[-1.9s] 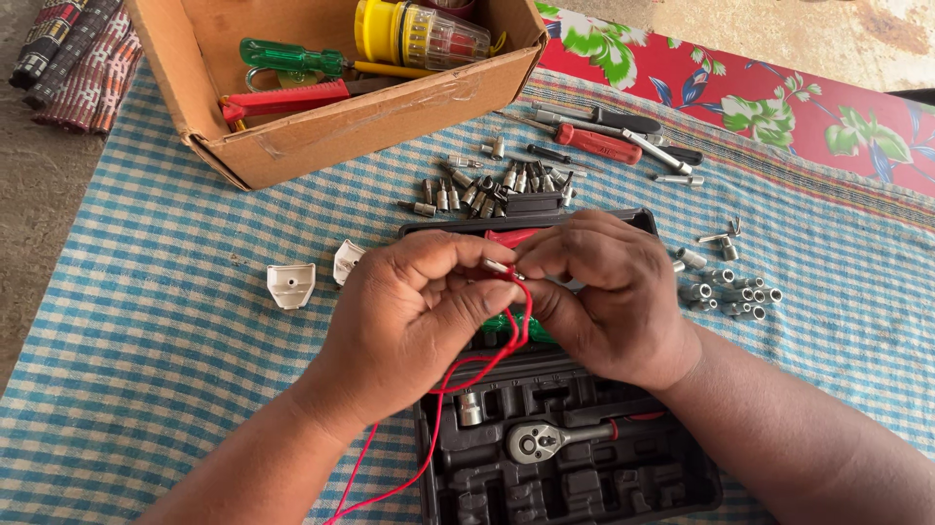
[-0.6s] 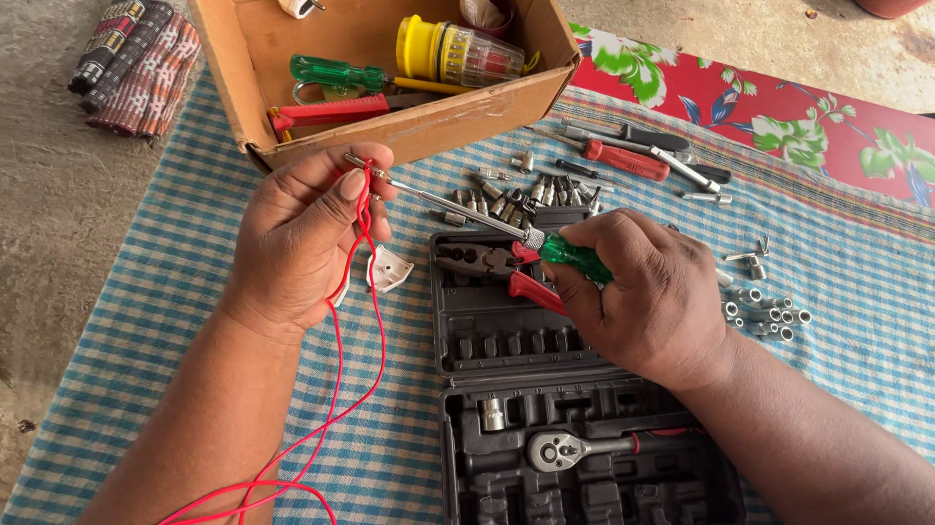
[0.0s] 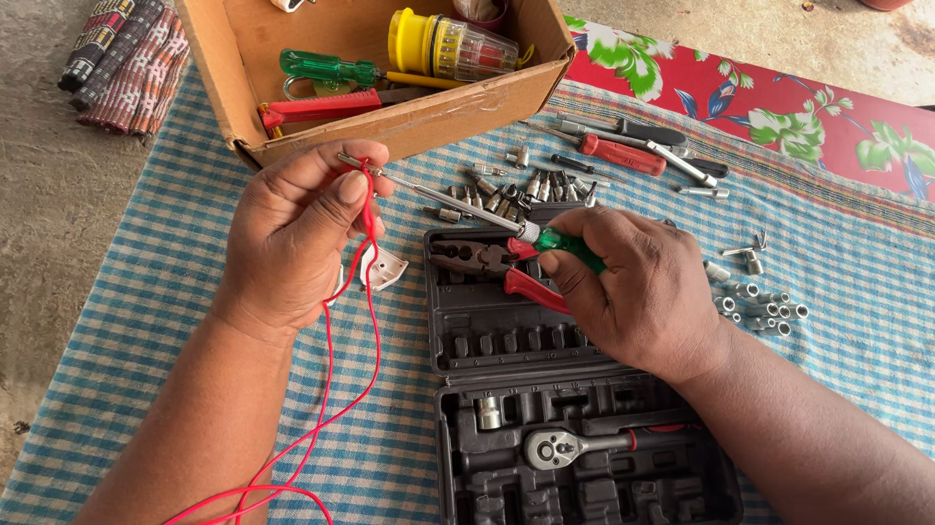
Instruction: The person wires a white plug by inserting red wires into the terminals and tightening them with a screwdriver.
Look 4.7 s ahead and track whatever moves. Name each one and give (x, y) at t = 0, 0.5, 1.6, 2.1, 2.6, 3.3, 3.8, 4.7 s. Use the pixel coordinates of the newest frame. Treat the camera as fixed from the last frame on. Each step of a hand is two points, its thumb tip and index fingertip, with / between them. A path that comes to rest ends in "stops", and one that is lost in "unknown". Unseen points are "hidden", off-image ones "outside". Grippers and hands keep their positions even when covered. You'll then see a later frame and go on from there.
red wires with metal plug pins: (374, 376) (378, 377) (379, 380) (382, 379) (379, 378) (381, 379) (383, 384) (498, 362)
green-handled screwdriver: (532, 233) (537, 228) (542, 229) (542, 235) (536, 236) (560, 221) (581, 197) (593, 173)
left hand: (359, 180)/(375, 157) (369, 180)/(384, 162) (382, 189)/(395, 174) (381, 189)/(396, 174) (376, 190)/(394, 176) (387, 191)/(401, 177) (463, 269)/(476, 212) (528, 323)/(519, 293)
right hand: (542, 257)/(563, 235) (551, 241)/(568, 229) (541, 251)/(569, 225) (541, 264)/(567, 220) (539, 257)/(558, 231) (567, 240)/(577, 227) (571, 225)/(580, 200) (549, 278)/(533, 290)

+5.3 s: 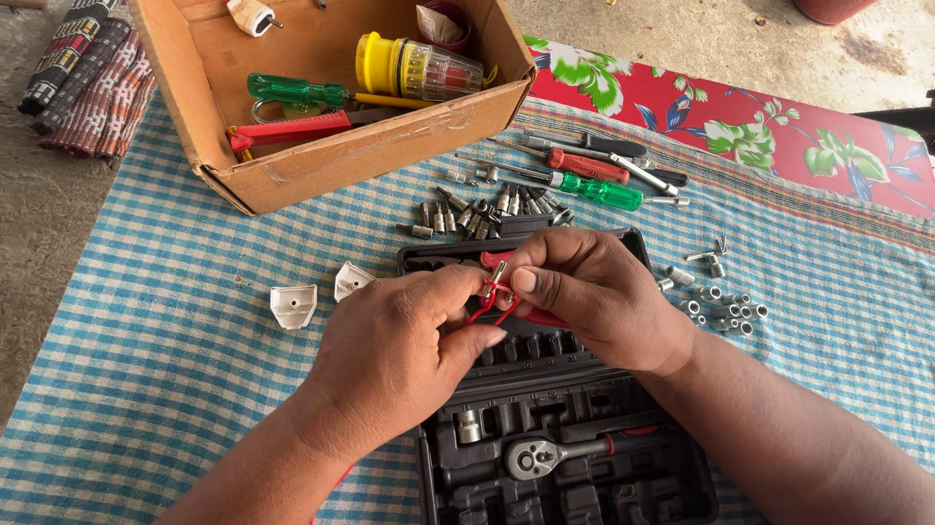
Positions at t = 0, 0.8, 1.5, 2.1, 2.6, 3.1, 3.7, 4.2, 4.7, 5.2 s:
red wires with metal plug pins: (482, 312) (491, 296) (329, 360) (339, 365) (355, 373) (358, 406) (347, 391) stops
white plug casing half: (352, 281) (352, 281) (352, 281) (352, 281) (387, 272) (418, 269) (377, 266) (359, 240) (333, 192) (328, 220)
left hand: (501, 341)/(484, 296) (494, 325)/(482, 282) (301, 218)/(284, 207) (359, 316)/(326, 232) (387, 298)/(379, 251) (367, 261)/(379, 238) (381, 281)/(379, 227) (359, 244)/(367, 232) (347, 228)/(330, 173) (341, 245)/(348, 236)
right hand: (520, 276)/(505, 287) (509, 308)/(496, 278) (516, 313)/(500, 289) (511, 320)/(494, 296) (510, 316)/(495, 293) (502, 365)/(487, 338) stops

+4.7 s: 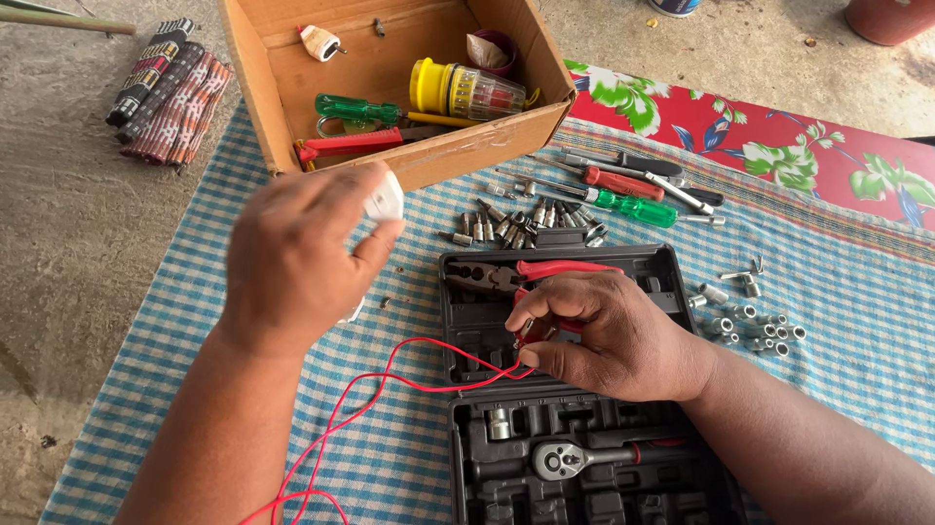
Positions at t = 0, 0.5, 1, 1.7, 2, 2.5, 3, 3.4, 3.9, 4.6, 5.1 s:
red wires with metal plug pins: (386, 375) (381, 378) (386, 381) (459, 370) (476, 373) (496, 368) (509, 367) (444, 369) (445, 388) (441, 390) (466, 390)
white plug casing half: (384, 197) (376, 223) (417, 230) (522, 284) (531, 294) (534, 298) (542, 299) (517, 268) (540, 313) (533, 302) (534, 305)
left hand: (393, 231)/(381, 181) (386, 247)/(392, 239) (408, 245)/(397, 221) (508, 313)/(498, 279) (524, 329)/(511, 279) (529, 334)/(519, 276) (534, 331)/(523, 269) (487, 279)/(507, 229) (516, 329)/(545, 287) (519, 316)/(545, 275) (533, 348)/(541, 290)
right hand: (527, 366)/(517, 336) (524, 363)/(514, 335) (526, 361)/(516, 333) (539, 316)/(529, 270) (544, 317)/(524, 276) (574, 260)/(559, 293) (558, 282)/(543, 264) (556, 302)/(551, 272) (574, 313)/(560, 289) (554, 306)/(544, 278) (551, 306)/(538, 276)

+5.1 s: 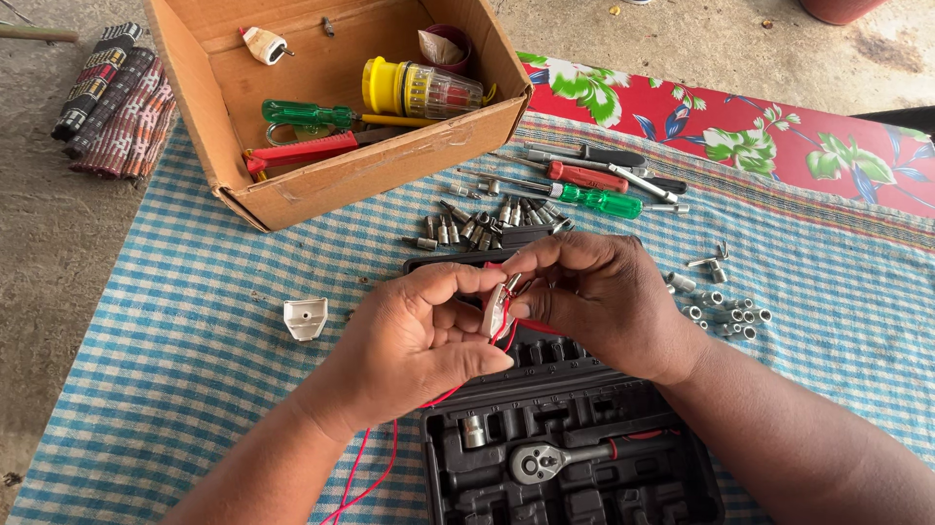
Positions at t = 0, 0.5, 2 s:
red wires with metal plug pins: (435, 400) (386, 426) (409, 428)
white plug casing half: (497, 311) (489, 304) (505, 286)
left hand: (501, 353)/(508, 291) (481, 329)/(482, 246) (484, 302)/(499, 308)
right hand: (520, 307)/(505, 276) (511, 309)/(493, 279) (533, 288)/(516, 274)

